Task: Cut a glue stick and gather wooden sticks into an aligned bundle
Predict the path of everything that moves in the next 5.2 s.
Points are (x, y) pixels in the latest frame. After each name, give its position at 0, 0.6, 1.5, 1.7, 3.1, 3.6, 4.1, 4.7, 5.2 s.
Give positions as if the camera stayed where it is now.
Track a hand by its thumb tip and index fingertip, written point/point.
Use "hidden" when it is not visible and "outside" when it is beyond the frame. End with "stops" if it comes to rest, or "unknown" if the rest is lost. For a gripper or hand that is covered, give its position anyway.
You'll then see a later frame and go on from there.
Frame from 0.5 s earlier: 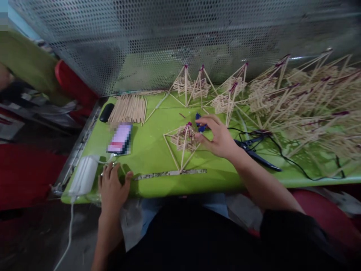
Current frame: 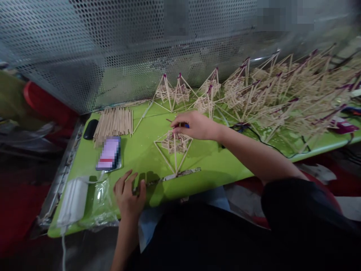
wooden stick pyramid model with purple tip: (175, 145) (175, 144) (243, 61) (256, 45) (240, 77) (240, 77) (238, 74) stops

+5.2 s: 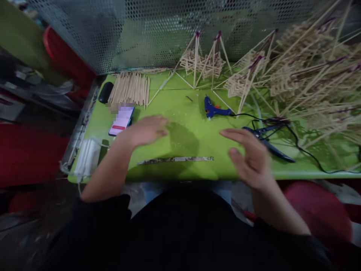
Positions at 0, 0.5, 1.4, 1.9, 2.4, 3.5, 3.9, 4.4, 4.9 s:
left hand: (166, 130)/(169, 124) (149, 119)/(155, 114) (177, 143)/(174, 145) (177, 142)/(175, 143) (174, 135)/(172, 139) (167, 138)/(172, 142) (171, 142)/(174, 146) stops
right hand: (227, 153)/(216, 132) (151, 174)/(156, 147) (183, 145)/(185, 149) (184, 140)/(188, 143) (188, 137)/(190, 139) (192, 132)/(193, 135) (189, 137)/(191, 138) (188, 139)/(191, 139) (188, 141)/(191, 139)

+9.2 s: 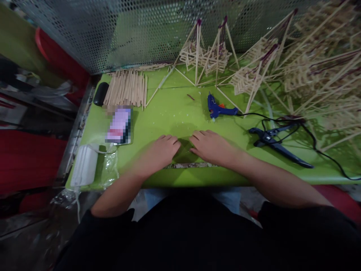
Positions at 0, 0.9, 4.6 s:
dark blue cutter: (275, 144) (275, 144) (360, 175)
translucent glue stick: (165, 78) (165, 78) (152, 126)
left hand: (171, 148)/(176, 149) (172, 148)/(175, 150) (156, 110)/(158, 109)
right hand: (192, 148)/(193, 143) (191, 148)/(193, 143) outside

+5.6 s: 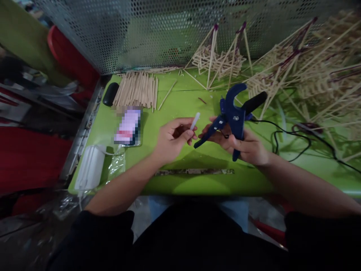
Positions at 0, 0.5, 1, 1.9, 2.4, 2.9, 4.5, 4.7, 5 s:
dark blue cutter: (232, 120) (215, 137) (210, 140) (219, 125) (240, 115) (251, 147) (234, 147) stops
translucent glue stick: (193, 126) (206, 136) (206, 136) (191, 130) (184, 125) (183, 122) hidden hidden hidden
left hand: (198, 131)/(197, 124) (206, 143)/(204, 139) (206, 143)/(199, 145) (200, 132)/(193, 132) (192, 126)/(187, 126) (190, 123)/(188, 116) (191, 129)/(193, 130) (178, 125)/(177, 125) (172, 120)/(169, 117)
right hand: (225, 137)/(211, 123) (218, 146)/(210, 124) (215, 147)/(211, 133) (215, 137)/(217, 138) (245, 125)/(244, 136) (263, 152)/(258, 145) (244, 120)/(244, 117) unknown

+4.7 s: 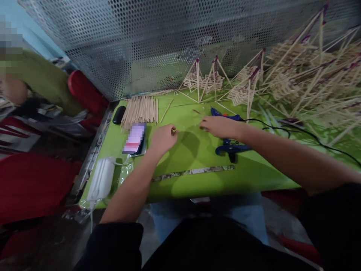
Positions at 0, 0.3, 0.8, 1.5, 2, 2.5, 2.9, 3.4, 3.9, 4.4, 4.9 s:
dark blue cutter: (232, 148) (232, 148) (232, 148) (232, 148) (232, 148) (232, 148) (232, 148) (232, 147) (285, 158) (289, 156) (295, 152)
bundle of wooden sticks: hidden hidden hidden (154, 110) (153, 110) (160, 96) (175, 108) (172, 112) stops
left hand: (179, 132)/(177, 133) (172, 129)/(170, 128) (172, 130)/(168, 129) (153, 122)/(152, 124) (142, 116)/(143, 120) (166, 114)/(165, 112) (179, 123)/(179, 125) (176, 123)/(179, 125) (177, 123)/(179, 124) (179, 123)/(179, 125) (175, 123)/(176, 124)

